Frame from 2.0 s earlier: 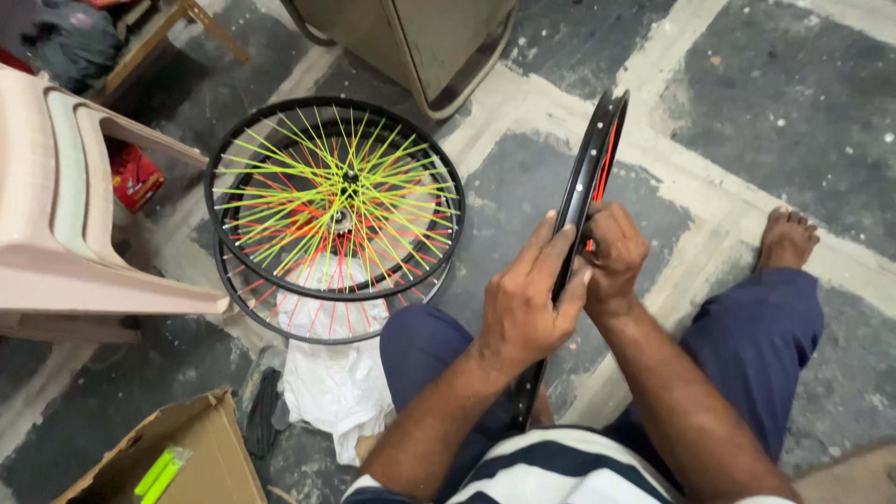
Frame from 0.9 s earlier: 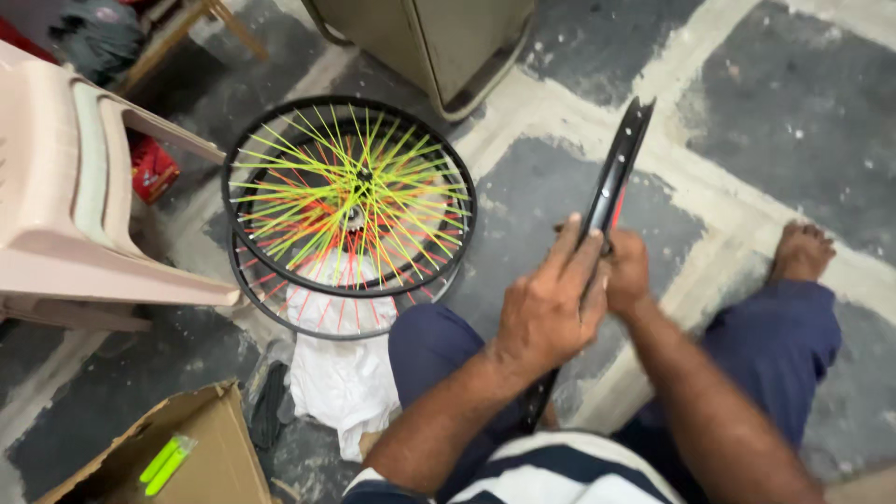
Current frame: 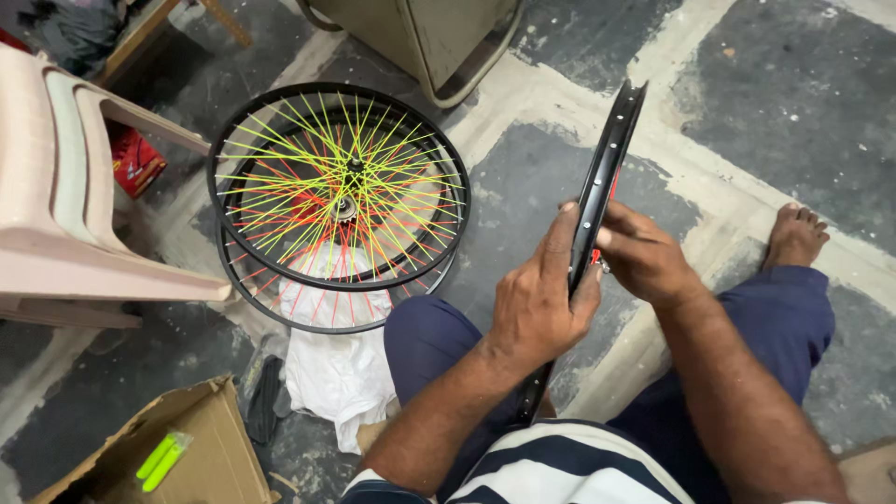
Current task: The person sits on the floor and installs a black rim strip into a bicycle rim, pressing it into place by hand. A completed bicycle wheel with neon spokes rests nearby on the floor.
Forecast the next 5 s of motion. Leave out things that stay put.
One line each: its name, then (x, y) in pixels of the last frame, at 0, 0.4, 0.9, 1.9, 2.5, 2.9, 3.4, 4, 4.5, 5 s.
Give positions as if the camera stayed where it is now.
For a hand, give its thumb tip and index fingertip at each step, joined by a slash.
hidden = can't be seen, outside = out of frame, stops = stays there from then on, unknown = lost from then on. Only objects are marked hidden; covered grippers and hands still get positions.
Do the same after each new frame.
black bicycle wheel with orange spokes: (582, 249) (586, 244) (587, 245) (591, 247) (587, 252) (592, 244) (592, 257) (604, 253) stops
left hand: (595, 269)/(565, 201) (599, 268)/(571, 201) (601, 269)/(576, 206) (603, 274)/(586, 210) (600, 277)/(592, 225) (588, 324)/(582, 262) (605, 286)/(573, 204) (588, 210)/(616, 221) (587, 226)/(615, 241) (593, 219)/(621, 234)
right hand: (600, 234)/(575, 212) (594, 241)/(597, 220) (607, 240)/(587, 210) (601, 241)/(592, 210) (608, 239)/(584, 212) (621, 221)/(605, 212) (609, 224)/(602, 210) (615, 243)/(623, 203) (604, 241)/(616, 210) (609, 239)/(622, 212)

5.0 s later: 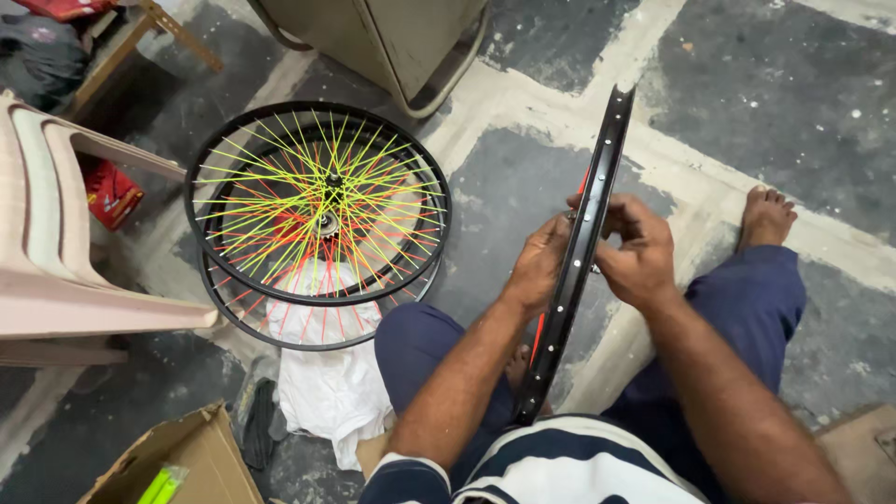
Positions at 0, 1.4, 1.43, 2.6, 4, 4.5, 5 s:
black bicycle wheel with orange spokes: (580, 255) (577, 255) (577, 253) (538, 254) (545, 249) (548, 247) (553, 248)
small metal spoke wrench: (571, 214) hidden hidden (548, 218) hidden hidden hidden
left hand: (565, 218)/(592, 231) (563, 208)/(594, 223) (563, 208)/(594, 220) (540, 262)/(527, 206) (557, 258)/(547, 211) (557, 263)/(548, 212) (561, 266)/(550, 215)
right hand: (579, 236)/(588, 210) (587, 246)/(570, 208) (584, 242)/(569, 205) (539, 227)/(543, 206) (556, 231)/(539, 217) (566, 225)/(560, 202) (553, 230)/(546, 211)

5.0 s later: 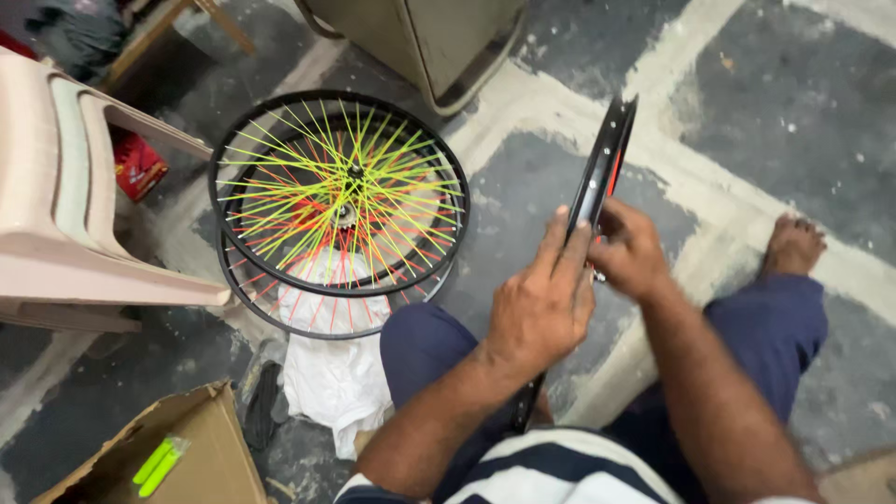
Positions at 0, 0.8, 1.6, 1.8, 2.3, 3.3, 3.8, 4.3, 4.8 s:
black bicycle wheel with orange spokes: (580, 259) (581, 269) (580, 267) (587, 261) (572, 263) (581, 272) (605, 264) (593, 278) (592, 281)
left hand: (588, 279)/(581, 225) (585, 282)/(578, 229) (584, 283)/(572, 221) (588, 277)/(577, 223) (575, 222)/(593, 241) (582, 234)/(608, 240) (600, 324)/(595, 231) (599, 311)/(585, 224) (595, 318)/(571, 225)
right hand: (580, 239)/(574, 219) (569, 239)/(597, 233) (583, 255)/(572, 225) (579, 230)/(610, 232) (589, 258)/(587, 208) (599, 248)/(605, 230) (634, 220)/(642, 203) (609, 254)/(605, 235) (613, 223)/(585, 216)

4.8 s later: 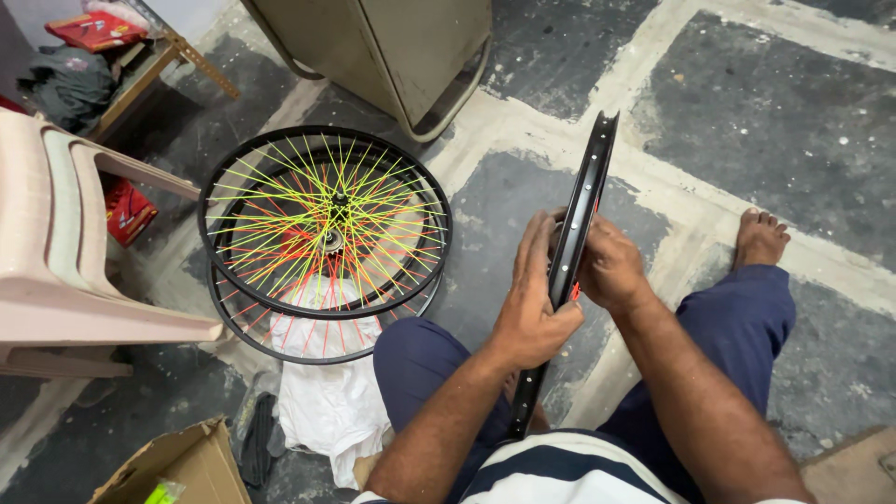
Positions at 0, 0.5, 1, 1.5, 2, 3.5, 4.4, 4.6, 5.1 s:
black bicycle wheel with orange spokes: (566, 272) (571, 268) (581, 264) (573, 266) (574, 261) (576, 262) (548, 256) stops
left hand: (570, 303)/(541, 218) (552, 242)/(573, 222) (567, 235)/(584, 227) (565, 228)/(590, 237) (562, 223)/(589, 230) (550, 231)/(576, 234) (554, 252)/(542, 210) stops
right hand: (582, 217)/(557, 213) (581, 234)/(577, 219) (596, 237)/(579, 219) (580, 248)/(574, 214) (574, 238)/(572, 214) (561, 230)/(585, 226) (564, 246)/(566, 217) (563, 242)/(560, 221) (557, 242)/(565, 229)

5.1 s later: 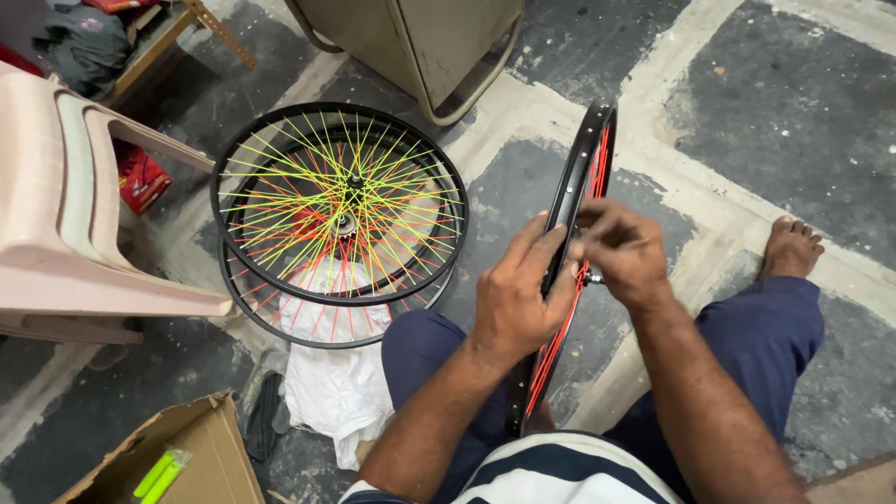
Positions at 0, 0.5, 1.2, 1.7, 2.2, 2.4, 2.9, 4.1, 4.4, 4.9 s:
small metal spoke wrench: (578, 235) (590, 252) hidden hidden hidden hidden hidden hidden hidden hidden
left hand: (572, 263)/(561, 224) (578, 268)/(568, 227) (584, 280)/(577, 238) (582, 276)/(574, 233) (589, 278)/(582, 234) (582, 275)/(574, 234) (587, 275)/(580, 232) (588, 283)/(581, 238) (590, 283)/(585, 234) (584, 287)/(576, 241)
right hand: (575, 250)/(584, 237) (567, 238)/(584, 235) (572, 263)/(566, 242) (579, 259)/(565, 228) (604, 256)/(582, 224) (579, 260)/(588, 239) (561, 248)/(556, 227) (579, 253)/(595, 239) (564, 248)/(567, 225) (576, 268)/(569, 241)

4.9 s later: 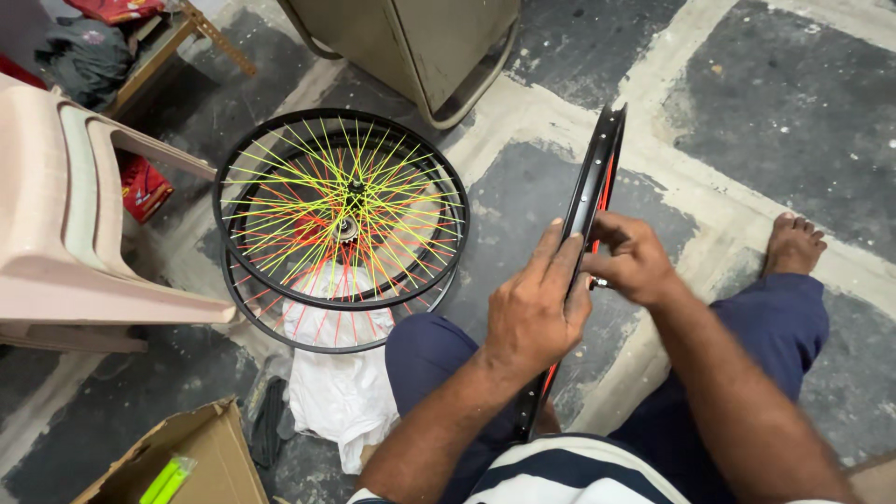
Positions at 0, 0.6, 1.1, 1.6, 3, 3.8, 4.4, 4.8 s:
black bicycle wheel with orange spokes: (574, 266) (571, 267) (574, 276) (570, 276) (586, 270) (593, 268) (585, 268) (583, 270)
left hand: (586, 280)/(577, 234) (564, 325)/(555, 274) (584, 298)/(562, 228) (551, 228)/(586, 233) (566, 234)/(597, 236) (566, 230)/(590, 246) (556, 224)/(580, 250) (571, 227)/(601, 243)
right hand: (578, 262)/(570, 236) (589, 242)/(583, 230) (589, 234)/(573, 222) (585, 247)/(591, 223) (587, 235)/(589, 213) (575, 234)/(597, 224) (565, 229)/(596, 236) (589, 253)/(574, 218)

